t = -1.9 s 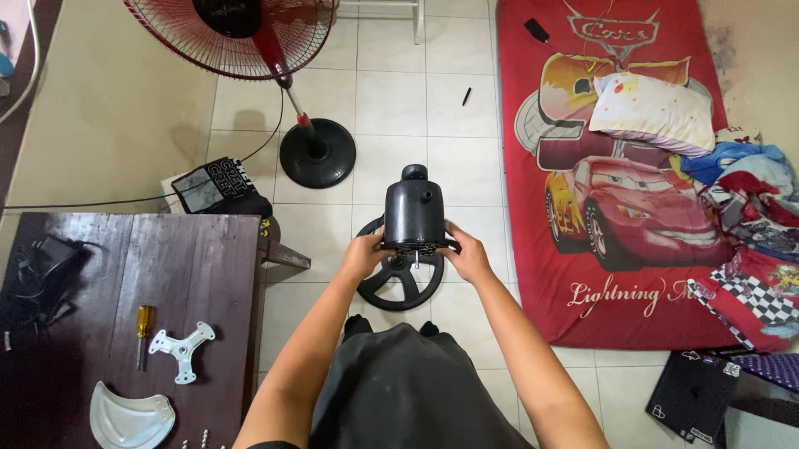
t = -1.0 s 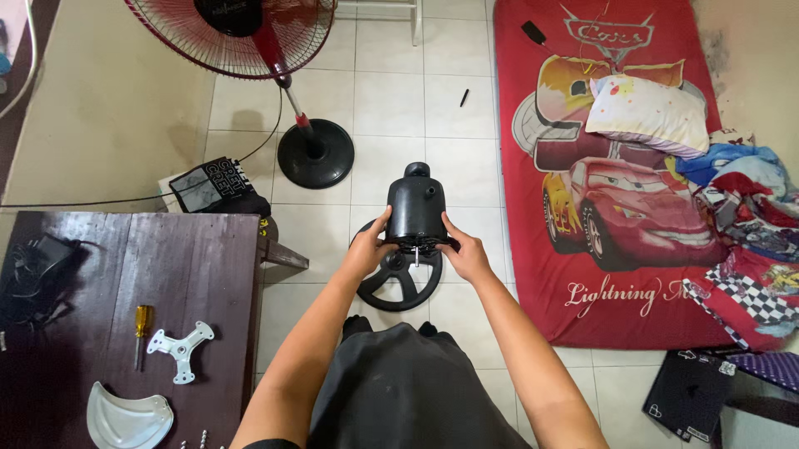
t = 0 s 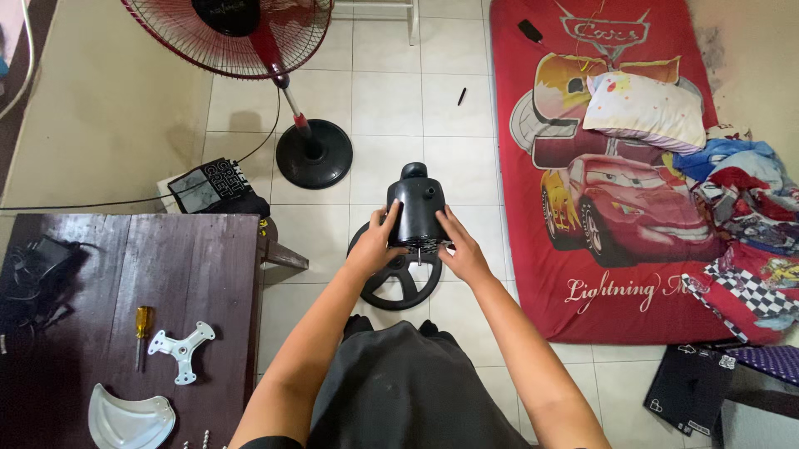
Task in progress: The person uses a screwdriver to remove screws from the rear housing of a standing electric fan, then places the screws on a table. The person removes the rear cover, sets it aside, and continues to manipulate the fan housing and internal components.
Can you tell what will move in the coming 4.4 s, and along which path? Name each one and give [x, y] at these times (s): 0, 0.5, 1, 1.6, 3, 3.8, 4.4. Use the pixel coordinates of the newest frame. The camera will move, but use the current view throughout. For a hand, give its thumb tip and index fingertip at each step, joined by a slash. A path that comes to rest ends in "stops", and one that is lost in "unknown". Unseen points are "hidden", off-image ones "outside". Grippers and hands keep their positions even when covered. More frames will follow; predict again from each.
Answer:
left hand: [403, 256]/[395, 201] [405, 251]/[399, 201] [407, 250]/[398, 201] [405, 250]/[398, 206] [405, 252]/[412, 211] [404, 252]/[401, 209] [397, 247]/[397, 216]

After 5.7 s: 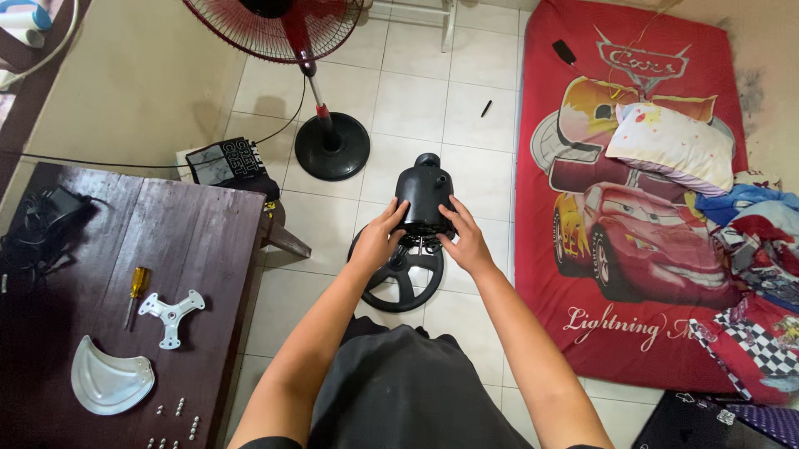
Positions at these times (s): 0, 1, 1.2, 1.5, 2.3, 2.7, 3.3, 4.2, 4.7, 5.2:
yellow-handled screwdriver: [135, 293] [135, 293] [135, 293] [135, 293] [135, 293] [135, 293] [118, 294] [179, 373] [190, 366] [188, 362]
black fan motor housing: [424, 198] [401, 212] stops
left hand: [403, 234]/[408, 201] [350, 283]/[338, 252] [326, 304]/[313, 277] [270, 339]/[267, 331] [68, 394]/[69, 401] [66, 357]/[61, 358] [38, 366]/[35, 367] [116, 427]/[110, 429] [128, 427]/[121, 429] [115, 436]/[109, 437]
right hand: [439, 236]/[440, 206] [402, 262]/[398, 251] [349, 292]/[339, 284] [289, 324]/[276, 317] [98, 343]/[93, 340] [69, 314]/[63, 312] [80, 291]/[69, 293] [141, 389]/[131, 391] [159, 381]/[146, 384] [158, 377]/[148, 377]

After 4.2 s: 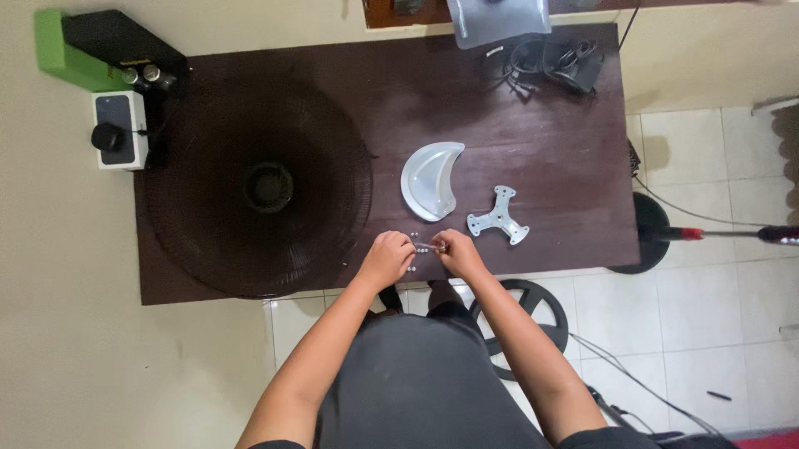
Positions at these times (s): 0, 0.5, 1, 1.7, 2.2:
yellow-handled screwdriver: [434, 247] [437, 248] [440, 246] [530, 360] outside
left hand: [413, 257]/[411, 253] [413, 267]/[412, 262] [409, 265]/[408, 261] [508, 373]/[514, 368] outside
right hand: [436, 250]/[434, 243] [437, 252]/[435, 243] [441, 251]/[441, 243] [517, 360]/[511, 360] outside

